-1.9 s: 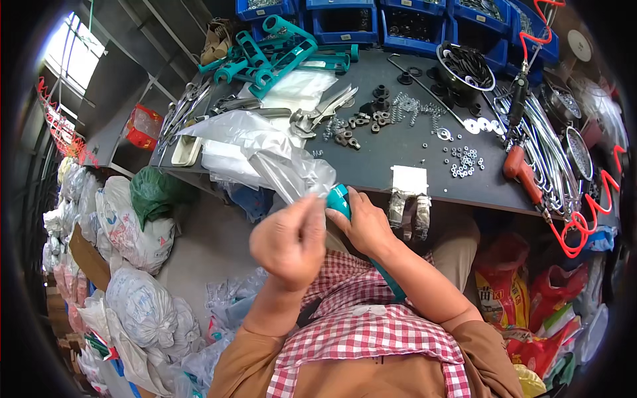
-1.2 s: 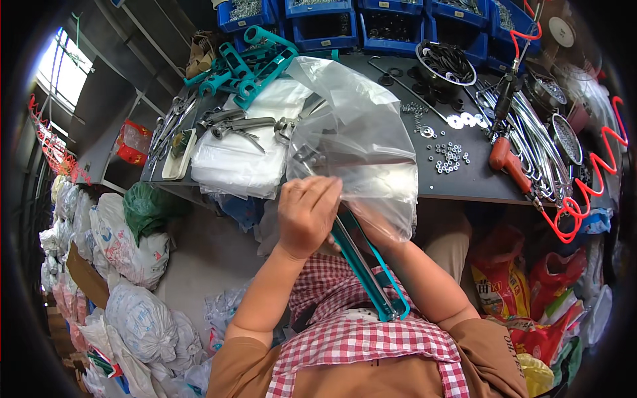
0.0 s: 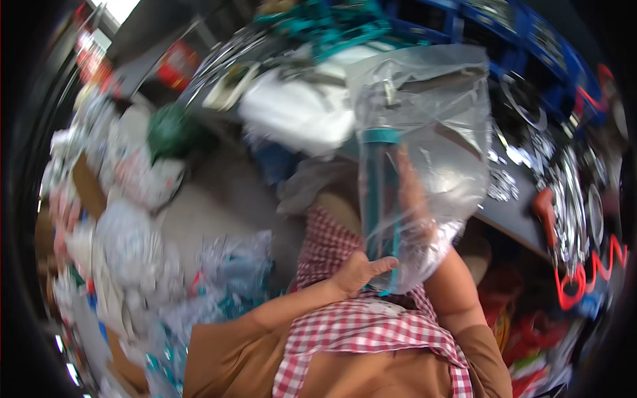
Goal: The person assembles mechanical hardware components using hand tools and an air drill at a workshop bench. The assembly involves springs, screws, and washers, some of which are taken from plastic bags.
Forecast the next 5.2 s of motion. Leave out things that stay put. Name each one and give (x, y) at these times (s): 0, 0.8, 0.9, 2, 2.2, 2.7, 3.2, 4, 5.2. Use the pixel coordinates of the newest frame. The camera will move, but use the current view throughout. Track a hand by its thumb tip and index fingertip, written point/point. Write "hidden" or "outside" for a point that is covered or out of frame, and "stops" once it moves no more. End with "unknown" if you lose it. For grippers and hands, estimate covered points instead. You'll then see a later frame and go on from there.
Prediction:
assembled teal caulking gun: (381, 202) (246, 276) (245, 275) (288, 203) (288, 203) (288, 203) (288, 203) hidden hidden
clear plastic bag: (422, 154) (233, 262) (230, 264) (250, 236) stops
metal caulking gun handle: (379, 93) (379, 93) (379, 93) (402, 158) (376, 183) (318, 191) (328, 212) (369, 197) (415, 207)
small metal spring: hidden hidden hidden hidden hidden hidden (375, 137) (479, 170) (417, 224)
left hand: (386, 249)/(380, 222) (234, 276)/(238, 279) (229, 270)/(231, 274) (367, 146)/(380, 131) (354, 177)/(354, 132) (319, 205)/(322, 201) (325, 226)/(323, 208) (338, 201)/(356, 185) (400, 222)/(402, 213)
right hand: (394, 171)/(394, 155) (429, 217)/(429, 206) (426, 217)/(426, 207) (435, 208)/(444, 176) (387, 235)/(389, 213) (414, 180)/(415, 175) (381, 144)/(381, 135) (477, 173)/(486, 167) (431, 229)/(435, 218)

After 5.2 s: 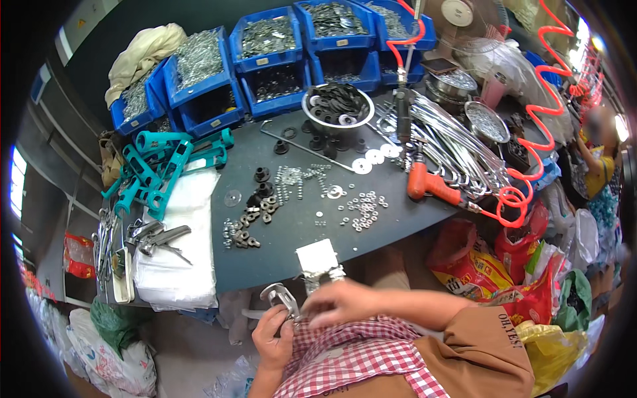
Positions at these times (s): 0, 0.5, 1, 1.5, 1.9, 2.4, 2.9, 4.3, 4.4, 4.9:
metal caulking gun handle: (287, 308) (236, 314) (170, 215) (187, 216) (187, 218) (187, 225) (185, 225) (177, 224) stops
bunch of flat metal plates: hidden hidden hidden hidden hidden (286, 38) (287, 36) (311, 164) (317, 159) (349, 172)
left hand: (288, 323)/(286, 313) (233, 325)/(246, 319) (158, 224)/(163, 215) (170, 227)/(177, 220) (166, 228)/(175, 221) (169, 236)/(174, 228) (167, 235)/(173, 227) (161, 229)/(164, 226) stops
right hand: (312, 314)/(313, 298) (285, 163)/(282, 154) (263, 55)/(278, 36) (264, 51)/(286, 34) (274, 46)/(279, 35) (279, 47)/(281, 37) (281, 39)/(283, 33) (326, 163)/(313, 158) (333, 160)/(320, 154) (364, 178)/(354, 171)

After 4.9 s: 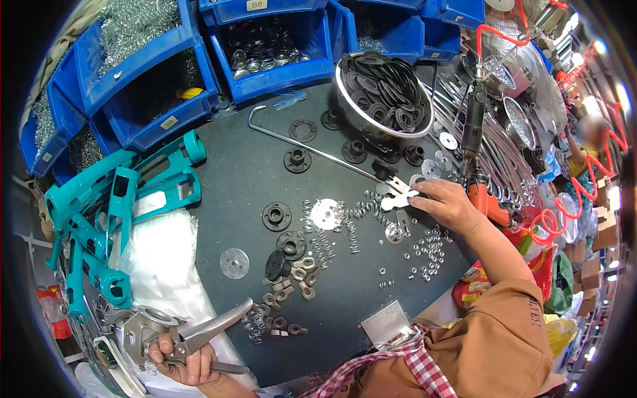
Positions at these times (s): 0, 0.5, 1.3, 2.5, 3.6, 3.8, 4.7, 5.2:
metal caulking gun handle: (171, 340) (169, 343) outside outside outside outside (406, 393) outside
bunch of flat metal plates: (398, 194) (405, 196) (419, 193) stops
flat metal release plate: hidden (425, 197) (461, 240) outside hidden hidden hidden hidden
metal drive piece with hole: hidden hidden hidden hidden (318, 334) (362, 397) (420, 380) hidden
left hand: (153, 358)/(158, 358) (152, 358)/(158, 357) outside outside outside outside outside/(394, 387) outside/(363, 397)
right hand: (423, 206)/(414, 200) (433, 200)/(427, 191) (463, 246)/(460, 238) outside (319, 341)/(319, 328) (373, 394)/(367, 386) (429, 378)/(418, 373) (505, 189)/(511, 184)

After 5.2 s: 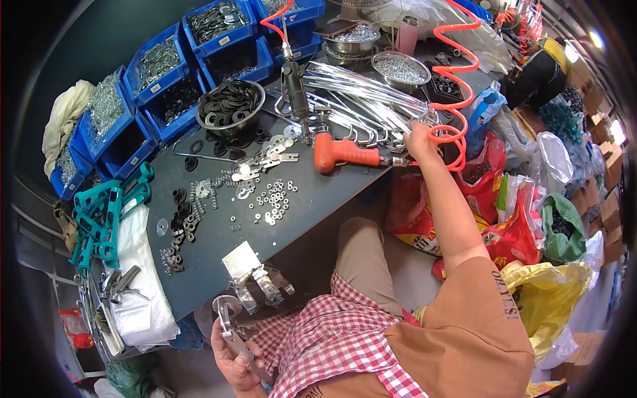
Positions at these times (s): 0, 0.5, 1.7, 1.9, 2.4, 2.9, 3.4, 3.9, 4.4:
metal caulking gun handle: (231, 328) (217, 339) (188, 323) (199, 317) (171, 319) (183, 331) (206, 330) (226, 338) (241, 336)
hooked steel rod: (396, 119) (374, 192) (268, 306) (248, 308) (240, 322) (237, 333) (256, 336) (271, 344) (277, 347)
steel coil spring: hidden hidden hidden hidden hidden (210, 188) (223, 176) (203, 312) (231, 326)
left hand: (243, 357)/(215, 320) (236, 361)/(212, 329) (232, 331)/(193, 315) (247, 330)/(211, 310) (218, 335)/(185, 315) (220, 342)/(206, 325) (239, 341)/(229, 322) (249, 348)/(248, 331) (264, 336)/(259, 326)
right hand: (405, 135)/(413, 128) (381, 218)/(369, 214) (297, 308)/(275, 300) (271, 312)/(257, 300) (239, 290)/(221, 286) (218, 190)/(212, 187) (221, 167)/(224, 162) (210, 313)/(186, 293) (241, 325)/(217, 319)

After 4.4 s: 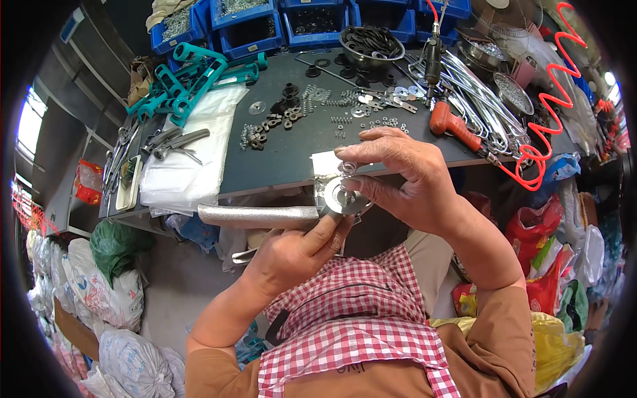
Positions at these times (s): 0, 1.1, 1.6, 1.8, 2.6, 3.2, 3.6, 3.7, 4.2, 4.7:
steel coil spring: (347, 175) (334, 206) (335, 214) (335, 214) hidden hidden hidden hidden hidden hidden
black ring washer: hidden hidden hidden hidden (406, 57) (390, 111) (395, 113) (395, 112) (404, 114) (401, 111)
teal caulking gun frame: hidden (199, 82) (199, 82) (199, 82) (199, 82) (193, 93) (194, 96) (193, 97) (166, 112) (180, 113)
left hand: (333, 232)/(343, 213) (349, 265)/(347, 234) (327, 268)/(327, 255) (314, 259)/(316, 247) (190, 108)/(172, 102) (175, 118)/(159, 126) (177, 117)/(153, 124) (173, 117)/(155, 122) (134, 139)/(136, 126) (145, 132)/(145, 118)
right hand: (353, 184)/(344, 157) (344, 227)/(345, 222) (382, 111)/(381, 108) (379, 60)/(384, 56) (398, 59)/(399, 57) (394, 118)/(399, 111) (400, 116)/(401, 114) (401, 114)/(402, 112) (409, 116)/(409, 111) (407, 113)/(407, 107)

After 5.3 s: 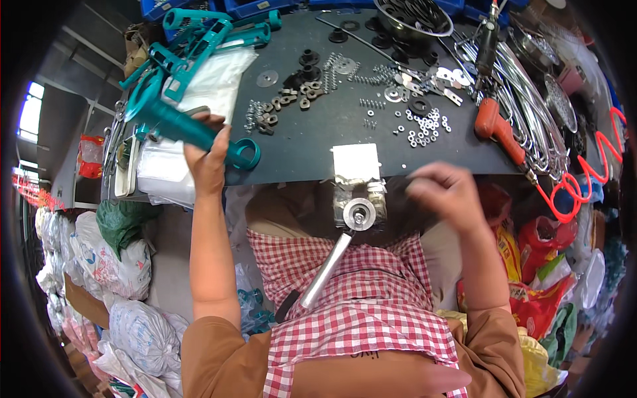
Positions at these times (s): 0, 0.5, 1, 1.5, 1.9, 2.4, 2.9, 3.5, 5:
metal caulking gun handle: (355, 223) (355, 223) (355, 223) (355, 223) (355, 223) (355, 223) (355, 223) (355, 223) (338, 268)
black ring washer: (400, 189) (362, 216) (359, 203) hidden hidden hidden hidden hidden hidden
teal caulking gun frame: (189, 127) (253, 199) (284, 133) (299, 157) (309, 172) (296, 146) (328, 123) (292, 138) (309, 123)
black flanged bushing: hidden hidden hidden hidden (413, 53) (435, 152) (356, 200) stops
left hand: (225, 131)/(209, 113) (252, 240)/(249, 179) (354, 199)/(353, 134) (374, 232)/(355, 175) (373, 233)/(357, 176) (369, 232)/(351, 179) (378, 226)/(364, 182) (366, 226)/(353, 178) (366, 216)/(340, 181)
right hand: (416, 182)/(412, 174) (358, 235)/(366, 195) (358, 228)/(370, 179) (357, 225)/(371, 184) (409, 56)/(415, 50) (454, 144)/(434, 138) (382, 216)/(371, 203) (379, 224)/(362, 209) (508, 142)/(518, 122)

